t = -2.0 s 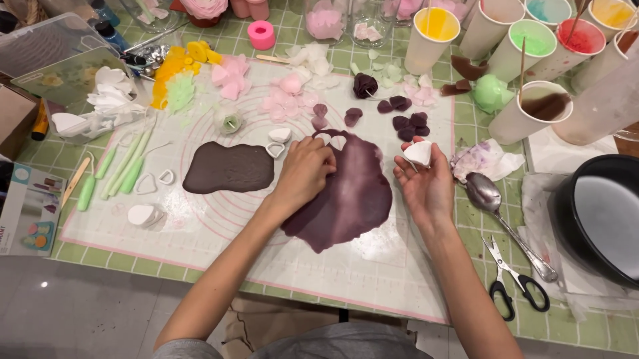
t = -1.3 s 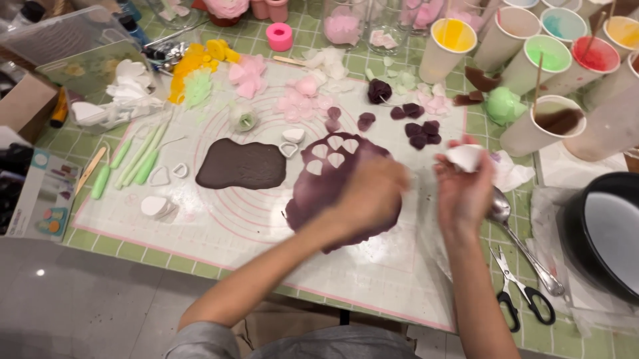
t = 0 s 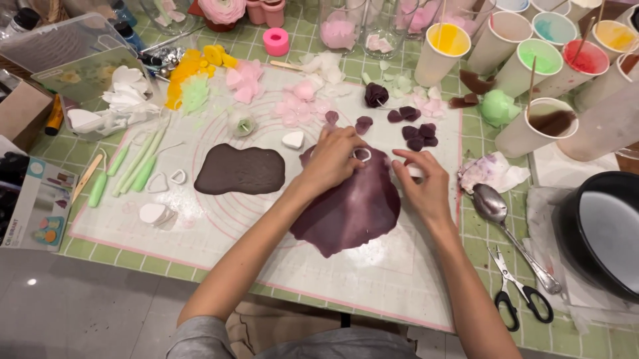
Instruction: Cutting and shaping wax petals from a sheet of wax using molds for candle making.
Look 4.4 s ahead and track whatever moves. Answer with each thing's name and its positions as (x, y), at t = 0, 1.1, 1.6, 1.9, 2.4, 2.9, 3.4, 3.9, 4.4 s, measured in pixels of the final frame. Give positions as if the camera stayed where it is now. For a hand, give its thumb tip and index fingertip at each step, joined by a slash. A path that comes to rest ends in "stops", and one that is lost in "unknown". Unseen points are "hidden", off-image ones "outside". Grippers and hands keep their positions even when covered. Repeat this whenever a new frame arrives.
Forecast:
white petal-shaped outline cutter: (361, 155) (369, 161) (371, 159) (370, 161) (370, 156) (375, 154) (377, 169) (375, 169) hidden
white concave petal mold half: (417, 179) hidden hidden hidden hidden (403, 175) (408, 186) (410, 184) (415, 182)
thin purple wax petal: hidden hidden hidden hidden hidden (374, 155) (377, 169) (377, 169) (384, 163)
left hand: (362, 167)/(365, 150) (367, 168)/(367, 152) (368, 167)/(367, 152) (367, 167)/(368, 152) (363, 166)/(367, 150) (373, 154)/(376, 144) (378, 171)/(381, 164) (375, 167)/(386, 157) (307, 131)/(312, 118)
right hand: (394, 164)/(394, 151) (381, 170)/(381, 167) (378, 168)/(385, 172) (381, 172)/(378, 167) (408, 160)/(397, 149) (376, 176)/(384, 143) (378, 182)/(380, 155) (386, 179)/(382, 175) (389, 173)/(384, 175)

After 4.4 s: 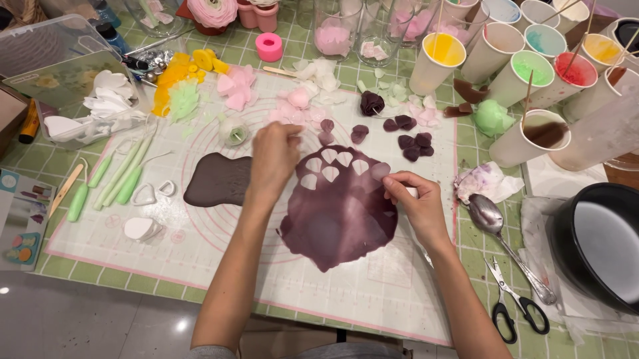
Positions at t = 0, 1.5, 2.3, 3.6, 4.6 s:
white concave petal mold half: (411, 191) (374, 185) (372, 181) (395, 181) (386, 181)
white solid petal mold half: (289, 149) (289, 149) (339, 146) hidden (381, 175)
thin purple wax petal: (380, 172) (374, 184) (372, 181) hidden hidden
left hand: (301, 138)/(307, 125) (374, 181)/(367, 173) (345, 161)/(342, 127) (296, 148)/(290, 126) (381, 193)/(391, 163)
right hand: (386, 182)/(381, 184) (391, 176)/(368, 169) (392, 174)/(367, 168) (399, 174)/(383, 172) (405, 174)/(384, 184)

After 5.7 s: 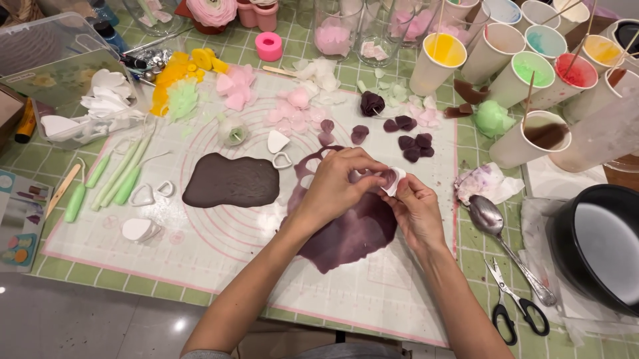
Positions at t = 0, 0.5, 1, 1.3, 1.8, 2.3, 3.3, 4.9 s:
white concave petal mold half: (393, 181) (393, 177) (407, 194) (409, 197) (410, 197) (410, 194) (411, 193) hidden
left hand: (383, 181)/(386, 169) (377, 176)/(373, 171) (372, 183)/(369, 182) (375, 186)/(371, 183) (378, 189)/(373, 184) (374, 184)/(372, 178) (379, 184)/(378, 180) (478, 134)/(476, 132)
right hand: (402, 180)/(389, 174) (407, 174)/(390, 170) (380, 189)/(379, 174) (384, 187)/(382, 183) (386, 187)/(383, 187) (395, 189)/(386, 180) (387, 190)/(383, 188) outside

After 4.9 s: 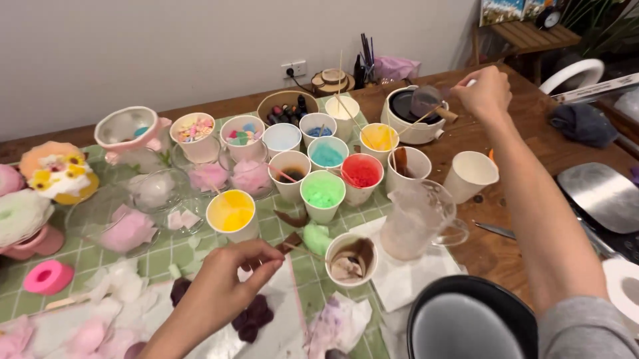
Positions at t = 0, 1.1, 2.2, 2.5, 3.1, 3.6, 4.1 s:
left hand: (276, 265)/(278, 259) (132, 301)/(133, 291) outside outside outside outside outside

